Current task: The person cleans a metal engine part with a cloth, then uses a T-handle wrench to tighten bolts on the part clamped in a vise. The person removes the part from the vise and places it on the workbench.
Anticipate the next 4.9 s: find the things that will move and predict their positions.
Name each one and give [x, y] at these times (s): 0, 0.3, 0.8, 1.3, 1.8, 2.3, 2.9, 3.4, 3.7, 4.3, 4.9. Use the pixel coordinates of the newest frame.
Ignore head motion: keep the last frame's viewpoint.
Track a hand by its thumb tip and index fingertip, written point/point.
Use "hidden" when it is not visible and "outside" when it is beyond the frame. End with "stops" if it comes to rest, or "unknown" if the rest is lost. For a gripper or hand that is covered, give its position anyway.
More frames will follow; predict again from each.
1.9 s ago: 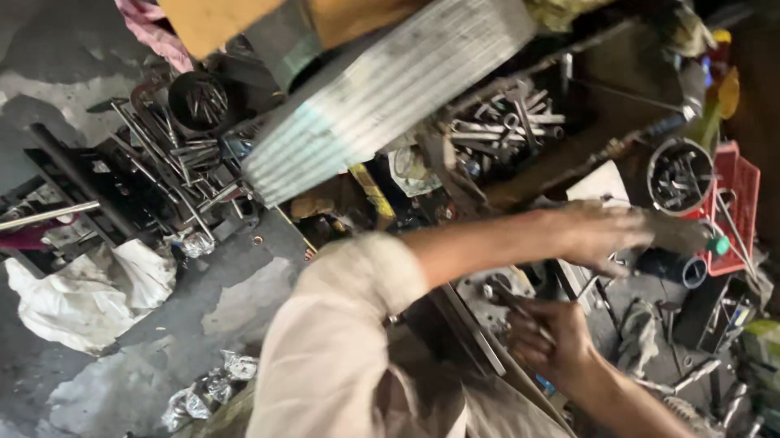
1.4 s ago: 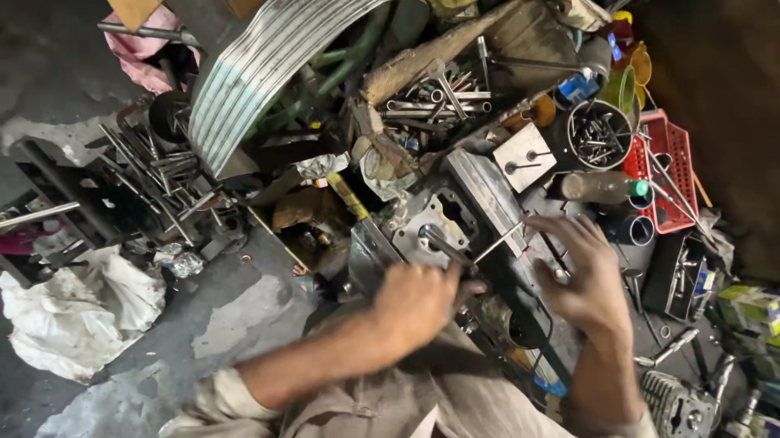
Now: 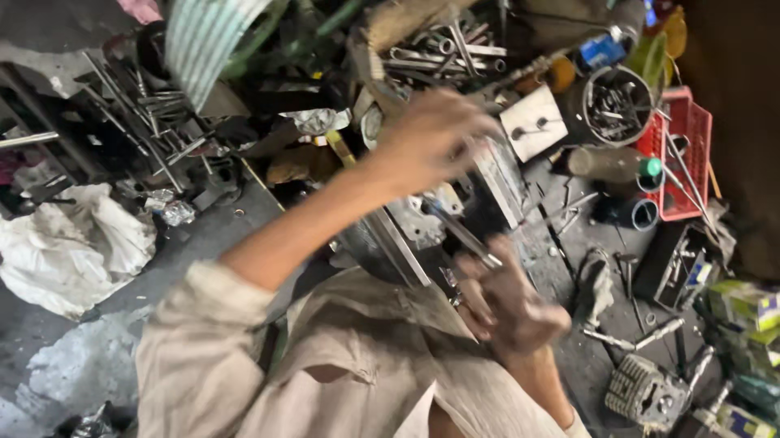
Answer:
steel T-handle tool with pilot rod: [469, 240] [575, 250] [320, 260] [314, 233] [295, 271] [246, 265] [296, 295] [349, 334] [396, 355] [427, 351] [419, 319]
grey cloth rag: [594, 286] [594, 286] [594, 286] [673, 333] [416, 207] [422, 205] [444, 222] [534, 274] [424, 342] [436, 336] [447, 330]
small blue cutter head: [433, 204] [585, 209] [321, 231] [309, 196] [296, 241] [247, 234] [298, 264] [356, 307] hidden hidden hidden
left hand: [483, 159]/[481, 142] [430, 256]/[431, 238] [336, 274]/[319, 237] [326, 254]/[312, 206] [311, 287]/[297, 247] [260, 290]/[252, 253] [316, 325]/[298, 276] [365, 351]/[354, 316] [397, 366]/[401, 343] [436, 352]/[429, 335] [427, 347]/[441, 336]
right hand: [535, 307]/[500, 252] [541, 302]/[533, 307] [611, 278]/[661, 266] [631, 314]/[641, 311] [446, 239]/[446, 187] [460, 240]/[444, 201] [452, 222]/[453, 219] [523, 270]/[526, 238] [430, 362]/[416, 342] [435, 340]/[432, 331] [417, 328]/[419, 314]

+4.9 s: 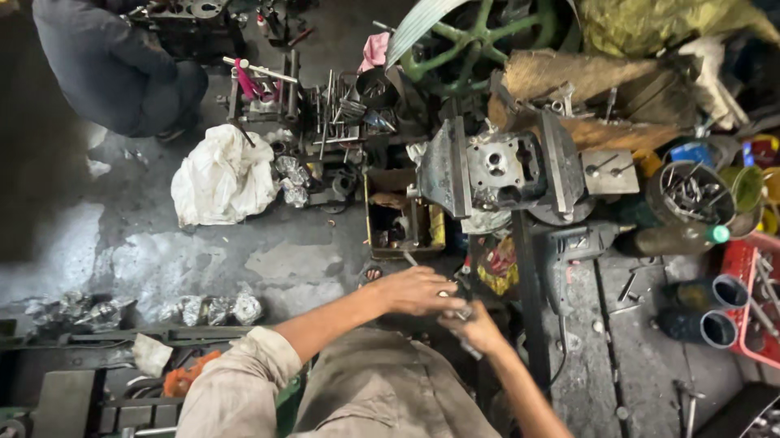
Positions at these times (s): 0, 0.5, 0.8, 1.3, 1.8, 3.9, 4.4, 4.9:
steel T-handle tool with pilot rod: [446, 301] [438, 294] [452, 316] [438, 309] [402, 305] hidden outside outside
grey cloth rag: [468, 335] [467, 352] [467, 366] hidden hidden hidden hidden hidden
left hand: [445, 311]/[463, 305] [442, 279]/[431, 281] [464, 310]/[479, 303] [449, 316]/[457, 307] [414, 304]/[405, 300] outside outside outside
right hand: [439, 324]/[446, 318] [444, 309]/[443, 310] [440, 347]/[433, 333] [421, 324]/[419, 326] [406, 325]/[416, 323] unknown

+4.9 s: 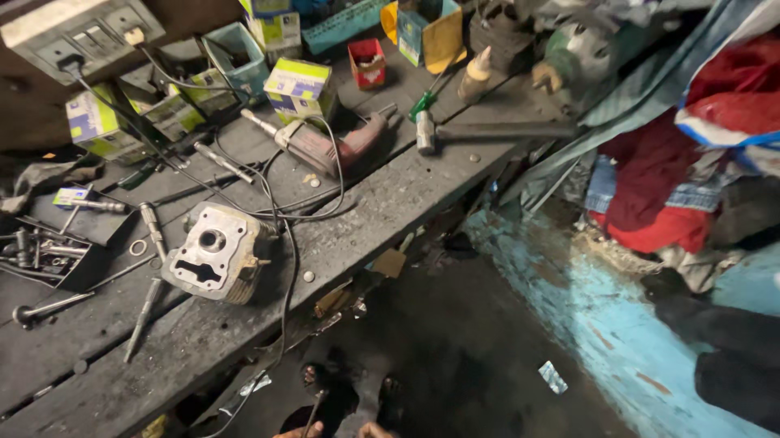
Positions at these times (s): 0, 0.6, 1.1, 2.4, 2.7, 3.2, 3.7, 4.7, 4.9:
steel T-handle tool with pilot rod: [313, 416] outside outside outside outside outside outside outside outside
small blue cutter head: hidden [359, 431] outside hidden hidden [161, 354] [142, 290] [134, 288] [134, 288]
left hand: [318, 396]/[314, 417] outside outside outside outside outside outside outside outside
right hand: [323, 414]/[323, 422] outside outside outside outside [36, 380]/[38, 383] [11, 298]/[9, 281] outside outside

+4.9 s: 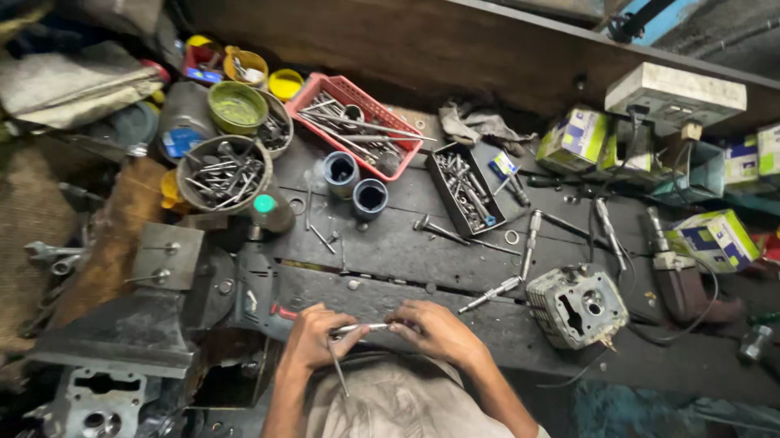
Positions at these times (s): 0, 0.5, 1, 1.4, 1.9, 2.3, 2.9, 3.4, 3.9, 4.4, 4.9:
steel T-handle tool with pilot rod: [353, 328] [370, 318] [385, 310] [391, 317] [397, 309] [346, 286] [350, 296] [329, 313] [315, 376] [309, 412] outside
small silver cutter head: hidden hidden hidden hidden hidden hidden hidden [400, 251] [347, 338] [347, 369] [289, 400]
left hand: [364, 321]/[354, 320] [361, 250]/[354, 261] [376, 277]/[372, 280] [381, 300]/[375, 303] [387, 295]/[379, 302] [329, 263]/[351, 276] [336, 295]/[356, 298] [339, 321]/[327, 304] [319, 399]/[312, 380] outside/[280, 434] outside
right hand: [394, 330]/[391, 319] [385, 308]/[379, 295] [409, 324]/[400, 313] [416, 328]/[413, 317] [422, 320]/[418, 311] [488, 260]/[489, 254] [490, 224]/[483, 208] [405, 257]/[400, 243] [355, 342]/[347, 332] [343, 352]/[352, 365] [276, 376]/[296, 411]

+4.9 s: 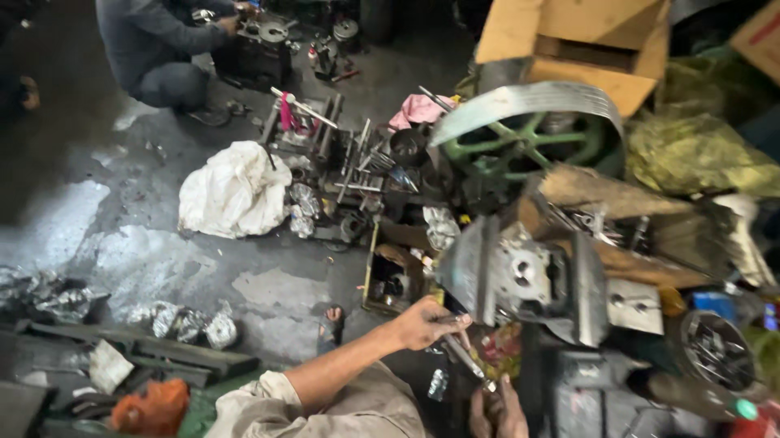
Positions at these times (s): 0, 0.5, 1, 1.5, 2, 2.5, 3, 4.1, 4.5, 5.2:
steel T-handle tool with pilot rod: [463, 358] [442, 340] [439, 314] [418, 291] [415, 292] [411, 298] [407, 296] [530, 280] [594, 293] [569, 287]
small silver cutter head: [489, 387] [470, 379] [466, 342] [447, 308] [442, 308] [438, 313] [434, 310] [538, 279] [582, 266] [559, 273]
left hand: [466, 322]/[464, 337] [437, 293]/[435, 314] [430, 269]/[432, 292] [404, 251]/[413, 278] [394, 254]/[405, 278] [392, 255]/[403, 280] [387, 254]/[398, 280] [487, 311]/[511, 300] [531, 239]/[534, 207] [532, 252]/[528, 230]
right hand: [507, 373]/[482, 396] [482, 372]/[473, 366] [479, 328]/[457, 328] [465, 294]/[448, 328] [468, 294]/[441, 326] [454, 295]/[428, 330] [452, 296]/[432, 332] [534, 294]/[531, 256] [589, 293]/[592, 280] [586, 297]/[557, 278]

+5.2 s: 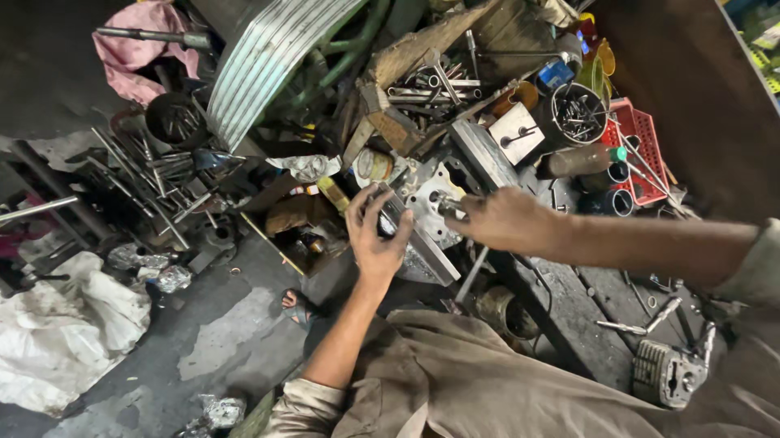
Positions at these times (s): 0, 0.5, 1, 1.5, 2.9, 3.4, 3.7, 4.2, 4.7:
steel T-handle tool with pilot rod: [461, 217] [454, 229] [475, 227] [430, 210] [442, 229] [471, 251] [451, 216] [447, 230] [453, 237]
small silver cutter head: [445, 207] [444, 217] [447, 214] [405, 196] hidden [443, 235] [442, 225] [441, 209] [422, 222]
left hand: [407, 213]/[389, 193] [408, 232]/[393, 219] [417, 232]/[404, 226] [409, 247]/[398, 252] [405, 286]/[390, 242] [555, 220]/[560, 203] [465, 185]/[412, 191] [425, 256]/[410, 208] [540, 195]/[554, 170]
right hand: [481, 218]/[446, 214] [477, 251]/[445, 239] [478, 238]/[458, 229] [447, 236]/[419, 189] [458, 258]/[458, 234] [459, 256]/[446, 251] [507, 203]/[514, 185] [476, 253]/[474, 240] [466, 238]/[448, 242]

